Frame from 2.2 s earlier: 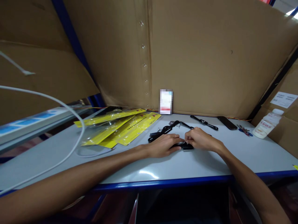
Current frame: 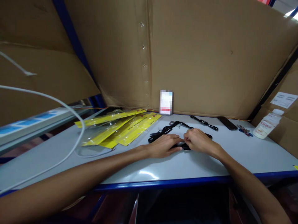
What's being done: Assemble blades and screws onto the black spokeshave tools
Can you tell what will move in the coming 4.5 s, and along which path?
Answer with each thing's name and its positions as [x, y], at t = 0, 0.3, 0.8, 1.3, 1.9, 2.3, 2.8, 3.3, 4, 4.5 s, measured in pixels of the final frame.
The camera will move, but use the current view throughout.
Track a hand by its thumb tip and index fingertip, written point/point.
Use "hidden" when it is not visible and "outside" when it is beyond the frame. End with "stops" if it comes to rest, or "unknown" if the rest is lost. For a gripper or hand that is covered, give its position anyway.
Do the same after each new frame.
right hand: [190, 140]/[187, 144] [189, 140]/[185, 143] [191, 144]/[188, 144] [189, 144]/[191, 145] [188, 144]/[189, 144] [186, 142]/[196, 147] [188, 138]/[188, 140] [189, 145]/[189, 142] [186, 143]/[189, 144] [194, 141]/[188, 146]

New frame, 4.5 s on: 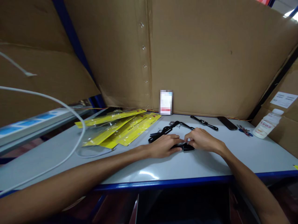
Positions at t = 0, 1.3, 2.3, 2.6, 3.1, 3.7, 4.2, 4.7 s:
right hand: [194, 141]/[188, 146] [194, 140]/[186, 145] [190, 142]/[190, 142] [191, 140]/[188, 145] [190, 140]/[188, 146] [192, 139]/[187, 142] [191, 141]/[189, 145] [190, 140]/[183, 141]

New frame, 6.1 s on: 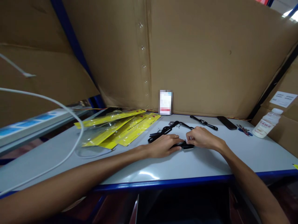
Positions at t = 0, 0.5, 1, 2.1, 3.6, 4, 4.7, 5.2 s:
right hand: [190, 142]/[190, 145] [190, 138]/[185, 141] [187, 142]/[187, 143] [186, 138]/[187, 140] [192, 138]/[184, 143] [190, 141]/[186, 142] [188, 141]/[187, 142] [190, 140]/[187, 145]

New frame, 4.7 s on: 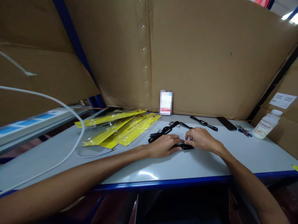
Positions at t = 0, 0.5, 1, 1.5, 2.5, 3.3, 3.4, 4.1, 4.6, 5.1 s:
right hand: [188, 142]/[187, 142] [190, 140]/[187, 145] [188, 138]/[183, 138] [186, 143]/[183, 143] [189, 143]/[186, 141] [186, 142]/[192, 146] [185, 142]/[192, 146] [187, 144]/[186, 140] [188, 143]/[186, 140] [186, 142]/[187, 146]

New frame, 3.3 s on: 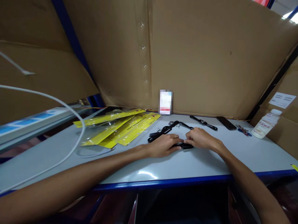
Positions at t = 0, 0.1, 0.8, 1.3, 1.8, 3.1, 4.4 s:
right hand: [186, 142]/[191, 145] [185, 142]/[191, 146] [187, 143]/[185, 140] [187, 143]/[185, 139] [186, 142]/[186, 145] [187, 143]/[186, 142] [187, 140]/[185, 142]

